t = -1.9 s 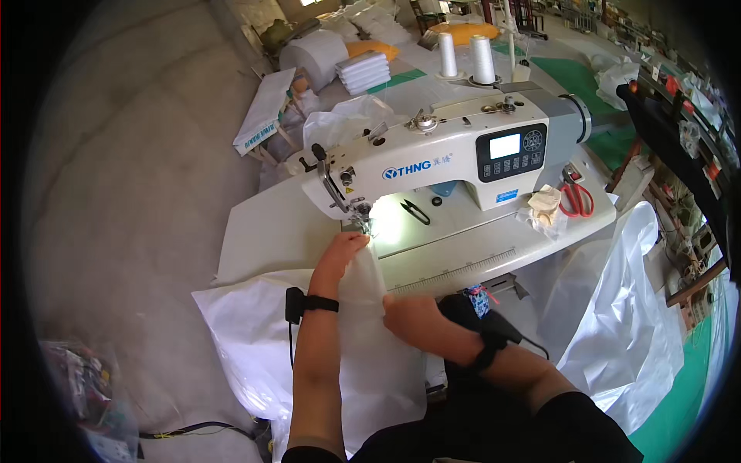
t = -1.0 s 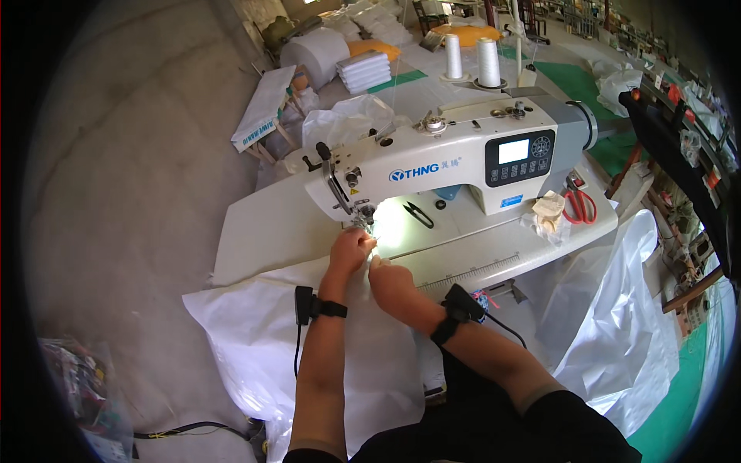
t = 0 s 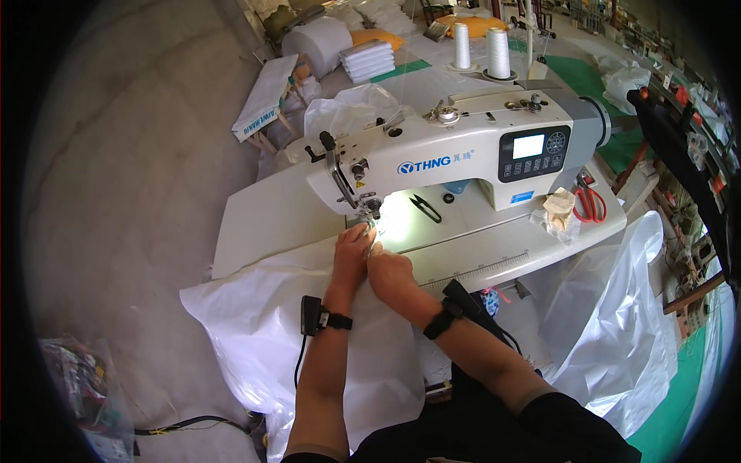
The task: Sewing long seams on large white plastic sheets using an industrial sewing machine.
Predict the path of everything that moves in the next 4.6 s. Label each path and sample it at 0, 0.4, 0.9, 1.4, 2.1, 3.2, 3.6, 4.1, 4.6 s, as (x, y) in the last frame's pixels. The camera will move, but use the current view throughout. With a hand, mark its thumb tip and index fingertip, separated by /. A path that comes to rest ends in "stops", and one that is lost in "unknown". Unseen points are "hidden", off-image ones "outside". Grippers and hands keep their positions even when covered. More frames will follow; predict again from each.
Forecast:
large white plastic sheet: (284, 338) (283, 339) (295, 329) (293, 336) (287, 330) (299, 312) (284, 345) (283, 353) (271, 361)
left hand: (376, 245)/(374, 232) (376, 248)/(374, 240) (380, 251)/(378, 241) (382, 259)/(380, 247) (371, 251)/(368, 245) (275, 287)/(268, 272) (356, 387)/(334, 368) (308, 406)/(308, 405) (281, 398)/(280, 394)
right hand: (378, 266)/(380, 250) (381, 279)/(384, 266) (384, 203)/(384, 194) (382, 198)/(379, 200) (401, 324)/(412, 312) (370, 407)/(359, 396) (370, 418)/(372, 421) (348, 386)/(343, 385) (324, 408)/(319, 406)

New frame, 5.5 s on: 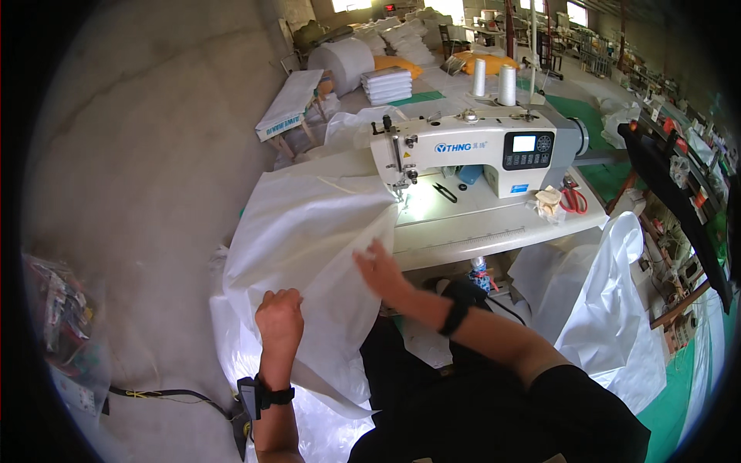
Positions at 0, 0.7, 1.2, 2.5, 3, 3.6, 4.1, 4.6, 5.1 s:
large white plastic sheet: (315, 278) (315, 282) (335, 291) (333, 301) (332, 297) (332, 298) (318, 296) (322, 285) (313, 271)
left hand: (295, 300)/(297, 306) (325, 334)/(328, 335) (294, 290)/(297, 286) (424, 339)/(423, 346) (430, 331)/(420, 334) (426, 314)/(424, 319) (398, 234)/(404, 222) (390, 259)/(396, 245) (391, 225)/(391, 214)
right hand: (357, 253)/(367, 249) (371, 314)/(371, 306) (417, 335)/(406, 332) (410, 237)/(417, 233) (413, 242)/(414, 232) (404, 227)/(412, 229) (410, 241)/(414, 234) (408, 258)/(409, 237) (405, 229)/(406, 225)

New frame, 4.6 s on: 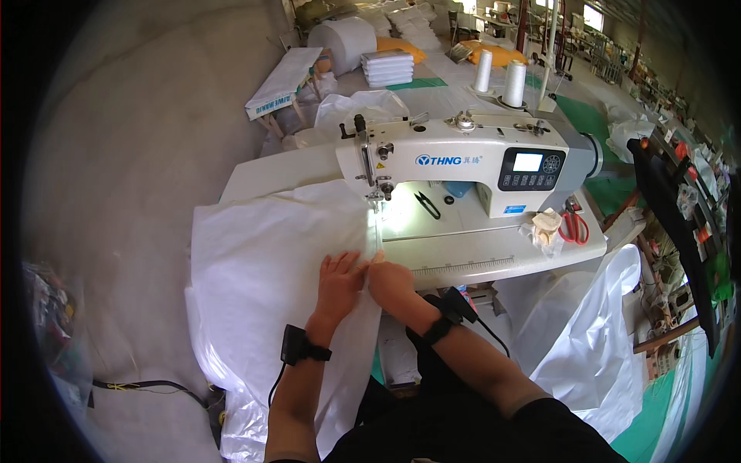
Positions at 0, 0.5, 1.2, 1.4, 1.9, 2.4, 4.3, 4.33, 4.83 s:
large white plastic sheet: (284, 301) (277, 283) (282, 298) (286, 290) (278, 288) (299, 276) (272, 316) (270, 317) (270, 331)
left hand: (359, 277)/(367, 262) (364, 237)/(366, 223) (385, 278)/(385, 285) (384, 279)/(385, 286) (364, 260)/(375, 251) (308, 242)/(300, 225) (266, 359)/(252, 333) (262, 358)/(250, 332) (243, 335)/(241, 312)
right hand: (380, 276)/(384, 252) (381, 242)/(383, 236) (381, 235)/(391, 231) (382, 236)/(387, 232) (386, 262)/(388, 247) (377, 242)/(381, 224) (328, 325)/(332, 315) (325, 325)/(329, 317) (297, 297)/(303, 303)

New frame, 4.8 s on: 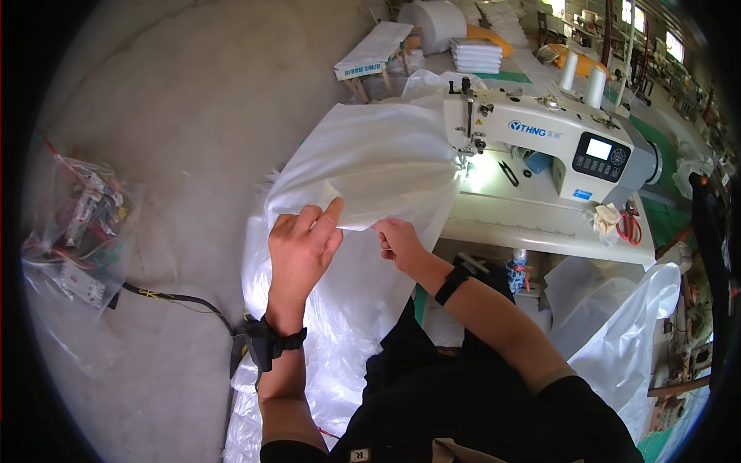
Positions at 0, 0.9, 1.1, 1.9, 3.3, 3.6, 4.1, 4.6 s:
large white plastic sheet: (347, 243) (354, 227) (359, 222) (351, 222) (356, 243) (358, 239) (363, 230) (367, 230)
left hand: (327, 232)/(336, 206) (363, 298)/(361, 299) (372, 305)/(361, 299) (339, 270)/(342, 268) (399, 322)/(399, 323) (396, 332)/(396, 331) (374, 322)/(372, 321) (430, 308)/(430, 313)
right hand: (377, 224)/(380, 231) (345, 328)/(341, 334) (335, 336)/(329, 331) (296, 318)/(298, 308) (379, 378)/(373, 380) (388, 384)/(388, 384) (413, 324)/(407, 316) (426, 347)/(426, 340)

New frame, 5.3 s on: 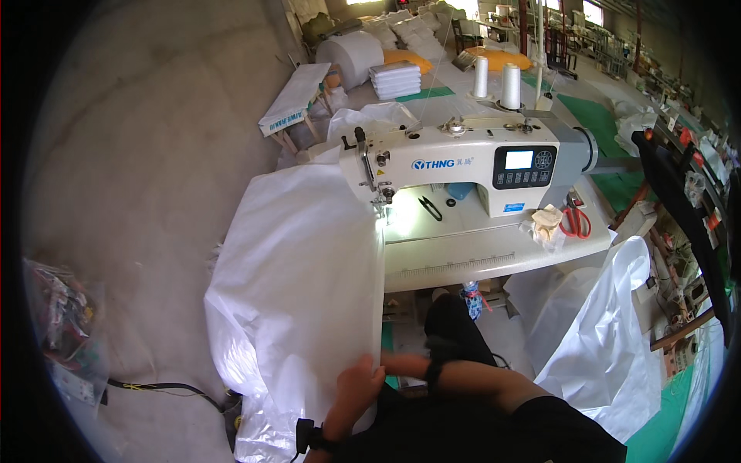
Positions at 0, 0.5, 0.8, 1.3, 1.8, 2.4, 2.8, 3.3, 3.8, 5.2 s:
large white plastic sheet: (296, 292) (301, 296) (301, 300) (300, 298) (291, 295) (307, 273) (308, 261) (304, 264) (308, 270) (301, 298)
left hand: (380, 367)/(367, 371) (407, 368)/(395, 371) (407, 367)/(399, 367) (398, 362)/(387, 364) (369, 243)/(376, 234) (329, 265)/(319, 249) unknown
right hand: (364, 364)/(358, 360) (382, 229)/(390, 220) (389, 254)/(395, 235) (392, 260)/(394, 239) (391, 259)/(393, 248) (385, 258)/(388, 241) (389, 246)/(393, 229) (364, 351)/(367, 336) (371, 378)/(362, 381) (359, 390)/(356, 385)

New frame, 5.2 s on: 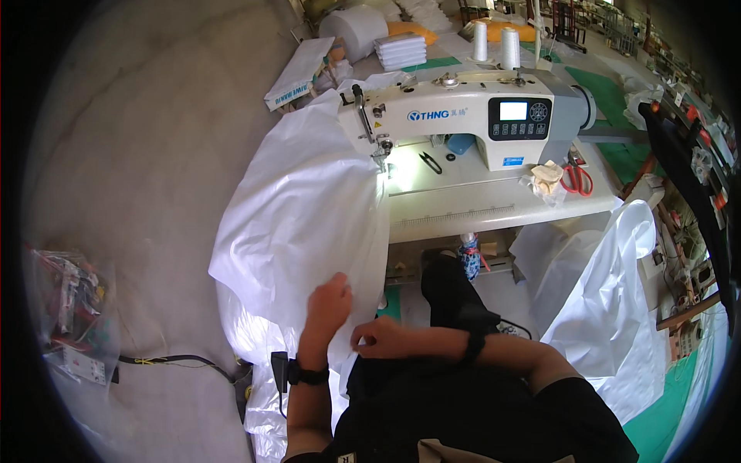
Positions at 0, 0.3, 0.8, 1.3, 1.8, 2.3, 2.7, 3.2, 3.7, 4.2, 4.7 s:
large white plastic sheet: (303, 249) (304, 250) (300, 253) (297, 245) (291, 251) (298, 243) (300, 234) (301, 234) (304, 234) (310, 233) (310, 234)
left hand: (352, 288)/(345, 287) (340, 283)/(336, 285) (387, 299)/(393, 294) (377, 303)/(370, 310) (386, 319)/(380, 323) (384, 302)/(379, 311) (390, 276)/(390, 280) (376, 266)/(370, 253) (326, 235)/(309, 218) (309, 223)/(299, 205) (255, 233)/(256, 220)
right hand: (360, 342)/(358, 337) (354, 322)/(361, 308) (381, 349)/(387, 344) (368, 309)/(363, 307) (392, 252)/(400, 250) (388, 223)/(394, 206) (393, 236)/(398, 210) (393, 238)/(399, 213) (388, 221)/(392, 199) (392, 198)/(393, 189) (393, 196)/(393, 189)

